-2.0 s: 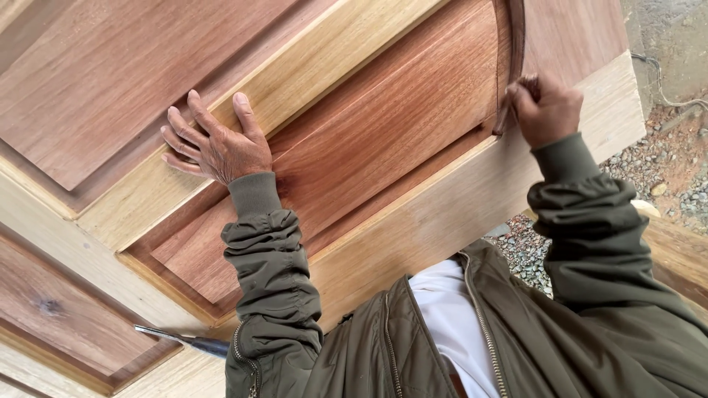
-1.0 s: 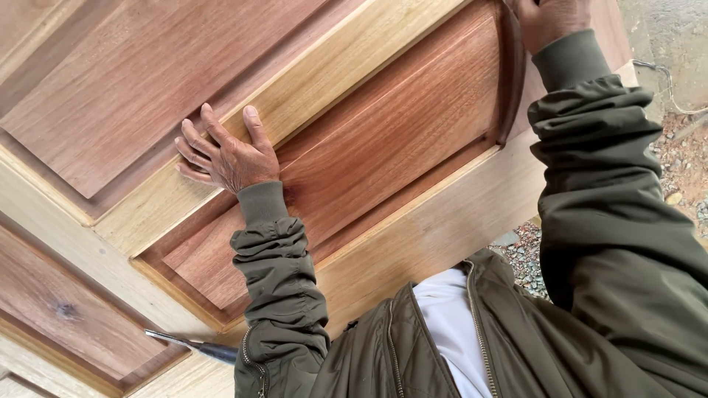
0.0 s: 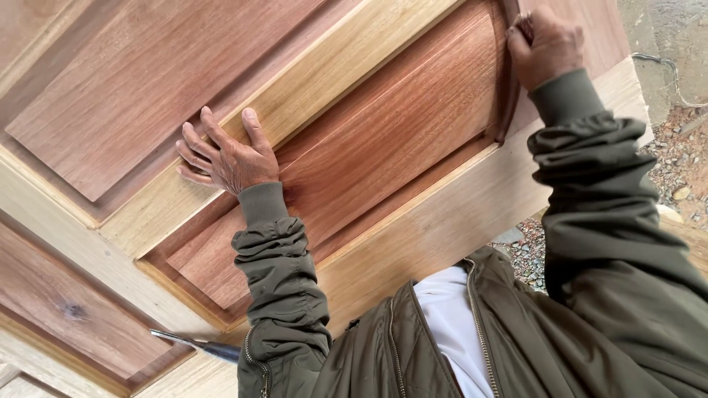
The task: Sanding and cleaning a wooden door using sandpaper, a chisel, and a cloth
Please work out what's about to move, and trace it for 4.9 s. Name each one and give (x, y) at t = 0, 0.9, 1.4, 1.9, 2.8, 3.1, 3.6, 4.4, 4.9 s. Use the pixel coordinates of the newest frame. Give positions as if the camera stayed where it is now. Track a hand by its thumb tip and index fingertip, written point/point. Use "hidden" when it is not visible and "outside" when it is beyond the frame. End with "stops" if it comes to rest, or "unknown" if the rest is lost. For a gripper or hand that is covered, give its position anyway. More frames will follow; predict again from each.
folded piece of sandpaper: (521, 24) (521, 102) (501, 145) (502, 90) (514, 45) (510, 23) (499, 8) outside (516, 59)
left hand: (245, 112)/(202, 113) (249, 115)/(206, 113) (529, 158)/(501, 136) (502, 105)/(501, 89) (496, 85)/(502, 44) (491, 59)/(498, 24) (485, 50)/(485, 9) (485, 28)/outside (508, 95)/(506, 57)
right hand: (515, 28)/(527, 40) (531, 96)/(533, 103) (511, 155)/(502, 159) (608, 94)/(623, 61) (628, 86)/(633, 53) (623, 88)/(627, 55) (619, 89)/(625, 57) (621, 89)/(627, 57) (609, 92)/(617, 57)

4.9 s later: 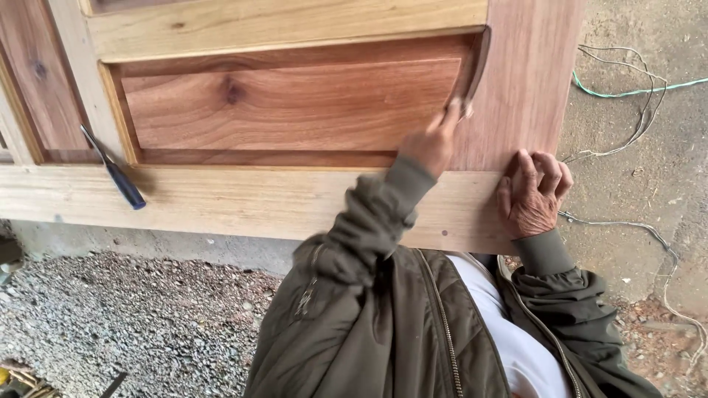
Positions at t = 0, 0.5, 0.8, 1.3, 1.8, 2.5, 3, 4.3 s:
folded piece of sandpaper: (465, 108) (457, 107) (469, 83) (455, 117) (445, 125) (469, 100) (474, 71) (478, 59)
left hand: (444, 134)/(457, 100) (439, 128)/(450, 99) (460, 107)/(463, 80) (443, 137)/(450, 111) (427, 144)/(441, 120) (451, 119)/(465, 92) (458, 98)/(469, 69) (458, 73)/(471, 54)

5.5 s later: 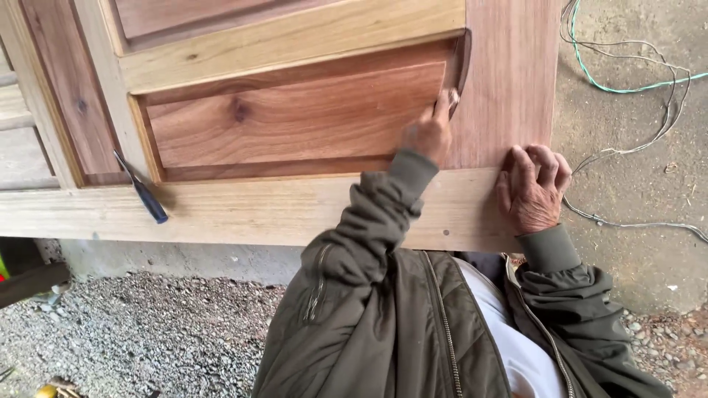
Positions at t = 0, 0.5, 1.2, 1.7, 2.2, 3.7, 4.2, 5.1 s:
folded piece of sandpaper: (454, 97) (463, 47) (464, 63) (460, 73) (434, 134) (470, 52) (466, 55) (429, 141)
left hand: (441, 121)/(443, 92) (447, 74)/(449, 47) (447, 91)/(452, 53) (446, 100)/(453, 67) (416, 149)/(434, 128) (448, 72)/(461, 49) (444, 75)/(459, 47) (416, 155)/(429, 132)

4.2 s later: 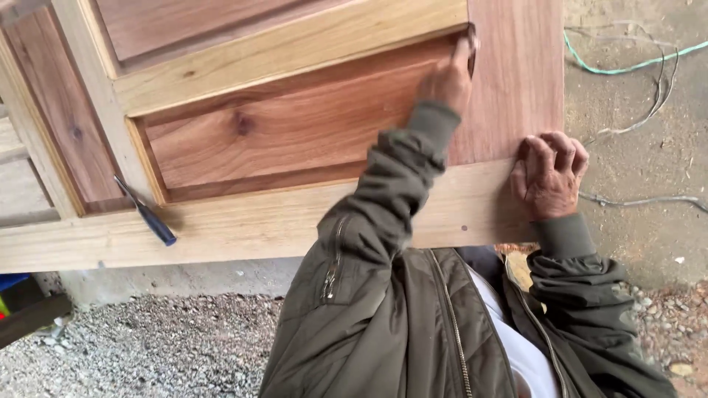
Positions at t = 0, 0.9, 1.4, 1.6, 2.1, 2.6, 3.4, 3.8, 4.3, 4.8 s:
folded piece of sandpaper: (472, 44) (442, 134) (470, 60) (462, 73) (455, 99) (470, 94) (443, 123) (432, 151) (431, 152) (442, 144)
left hand: (451, 67)/(465, 37) (429, 150)/(442, 125) (461, 91)/(466, 56) (459, 93)/(458, 82) (457, 116)/(453, 117) (450, 199)/(433, 224) (448, 200)/(438, 228) stops
right hand: (523, 163)/(530, 139) (527, 163)/(537, 137) (544, 117)/(528, 87) (489, 89)/(463, 70) (473, 80)/(458, 81) (489, 83)/(467, 94) (448, 97)/(433, 124) (431, 137)/(426, 152) (433, 140)/(424, 156) (442, 128)/(434, 148)

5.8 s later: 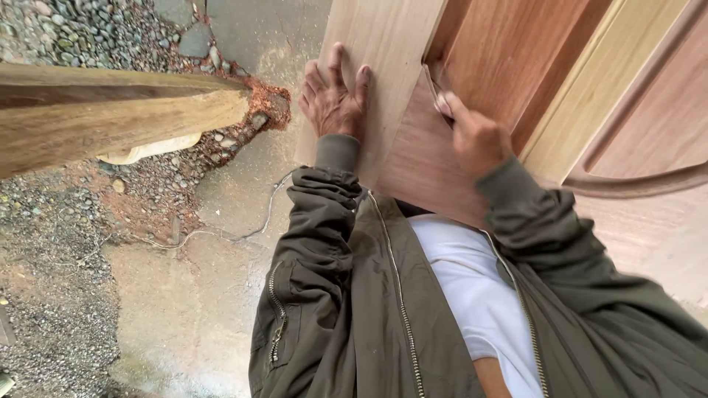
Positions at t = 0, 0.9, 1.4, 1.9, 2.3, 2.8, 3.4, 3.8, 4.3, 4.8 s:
folded piece of sandpaper: (442, 104) (448, 89) (442, 81) (446, 101) (443, 96) (430, 59) (468, 133) (442, 94) (442, 78) (438, 87)
right hand: (466, 118)/(447, 95) (452, 86)/(439, 77) (438, 72)/(446, 88) (448, 99)/(457, 107) (445, 94)/(454, 104) (434, 60)/(445, 69) (463, 127)/(478, 132) (442, 91)/(451, 98) (446, 79)/(447, 83) (464, 89)/(449, 92)

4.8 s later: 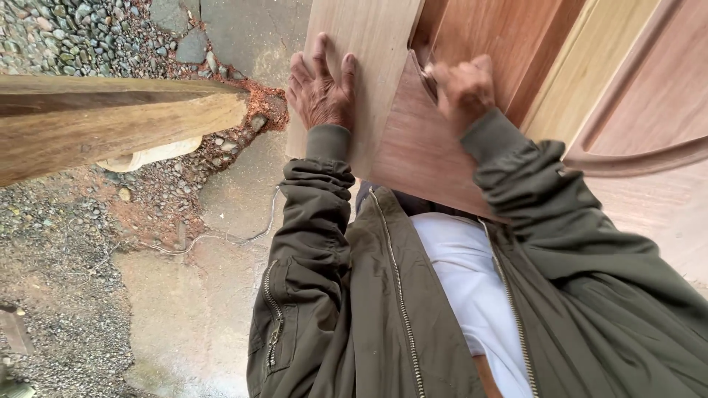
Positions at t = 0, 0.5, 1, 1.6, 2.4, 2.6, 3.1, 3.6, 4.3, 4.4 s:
folded piece of sandpaper: (428, 73) (443, 90) (465, 118) (505, 134) (457, 118) (419, 65) (471, 132) (463, 122) (431, 69) (444, 93)
right hand: (455, 73)/(439, 77) (469, 97)/(449, 91) (471, 116)/(478, 124) (502, 123)/(506, 132) (456, 107)/(457, 112) (436, 54)/(420, 59) (467, 130)/(474, 128) (460, 120)/(467, 128) (425, 72)/(427, 77) (439, 95)/(454, 104)

